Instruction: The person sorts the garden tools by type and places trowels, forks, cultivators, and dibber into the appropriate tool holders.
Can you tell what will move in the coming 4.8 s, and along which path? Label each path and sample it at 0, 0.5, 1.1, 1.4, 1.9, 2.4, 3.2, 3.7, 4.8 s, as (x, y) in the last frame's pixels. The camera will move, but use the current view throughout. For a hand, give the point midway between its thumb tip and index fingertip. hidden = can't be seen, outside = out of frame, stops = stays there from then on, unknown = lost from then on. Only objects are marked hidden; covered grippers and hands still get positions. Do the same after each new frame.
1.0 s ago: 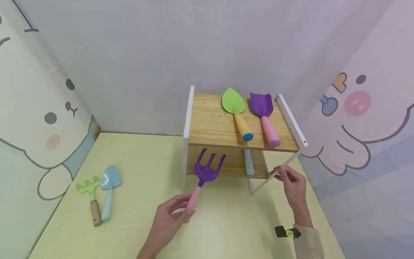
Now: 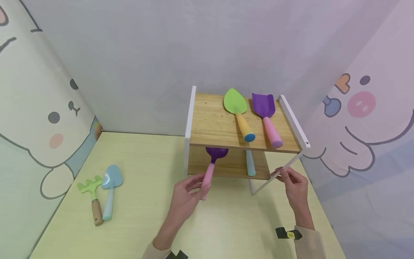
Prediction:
purple garden fork with pink handle: (212, 164) (217, 157) (220, 156) (221, 155) (222, 155) (226, 154) (226, 156) stops
left hand: (208, 182) (215, 173) (222, 163) (224, 161) (225, 160) (229, 160) (226, 161) (221, 167) (209, 182)

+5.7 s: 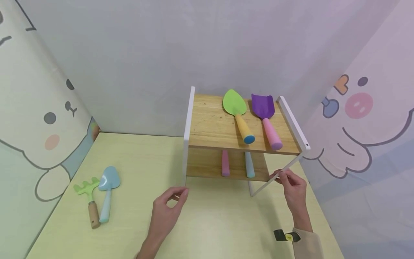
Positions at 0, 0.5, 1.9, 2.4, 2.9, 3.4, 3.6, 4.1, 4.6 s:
left hand: (187, 194) (172, 197) (136, 200) (126, 200) (110, 200) (98, 200) (100, 202) (105, 203) (107, 202)

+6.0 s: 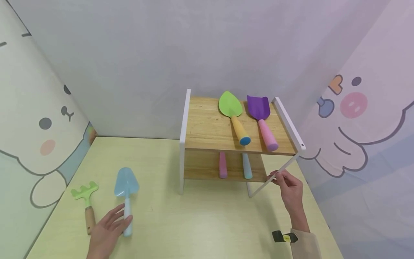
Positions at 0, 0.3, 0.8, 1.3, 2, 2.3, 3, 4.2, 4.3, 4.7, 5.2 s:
light blue trowel: (127, 198) (133, 198) (146, 199) (161, 196) (178, 187) (186, 178) (198, 153) (203, 134) (204, 134) (205, 127) (204, 118)
left hand: (124, 213) (131, 214) (144, 216) (159, 214) (174, 205) (181, 198) (194, 177) (206, 146) (208, 145) (211, 139) (207, 134)

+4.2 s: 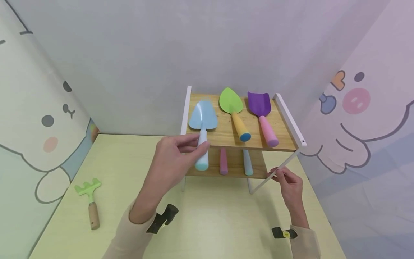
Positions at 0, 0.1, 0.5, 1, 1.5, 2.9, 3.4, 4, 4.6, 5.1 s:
light blue trowel: (203, 131) (204, 131) (205, 124) (204, 115) stops
left hand: (206, 142) (208, 142) (212, 136) (207, 131) (206, 123) (185, 149) (174, 167) (164, 180) (153, 189) (140, 196)

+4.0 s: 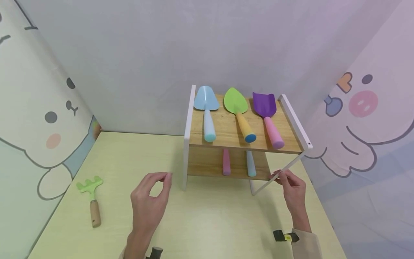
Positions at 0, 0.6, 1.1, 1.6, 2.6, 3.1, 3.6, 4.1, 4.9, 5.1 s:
green rake with wooden handle: (93, 199) (93, 199) (93, 199) (93, 199) (93, 199) (93, 199) (92, 199) (94, 200) (107, 202) (110, 201)
left hand: (168, 179) (156, 188) (143, 195) (132, 198) (102, 204) (87, 206) (85, 208) (92, 212) (106, 212) (110, 212)

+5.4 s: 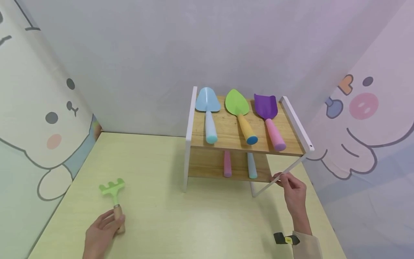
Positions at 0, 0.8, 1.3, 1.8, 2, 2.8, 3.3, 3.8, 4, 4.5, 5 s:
green rake with wooden handle: (116, 204) (132, 204) (145, 207) (158, 209) (163, 209) (189, 207) (201, 195) (204, 180) (206, 174) (207, 165) (208, 160)
left hand: (115, 215) (130, 216) (144, 218) (156, 221) (161, 222) (187, 221) (199, 209) (205, 193) (206, 188) (208, 176) (213, 169)

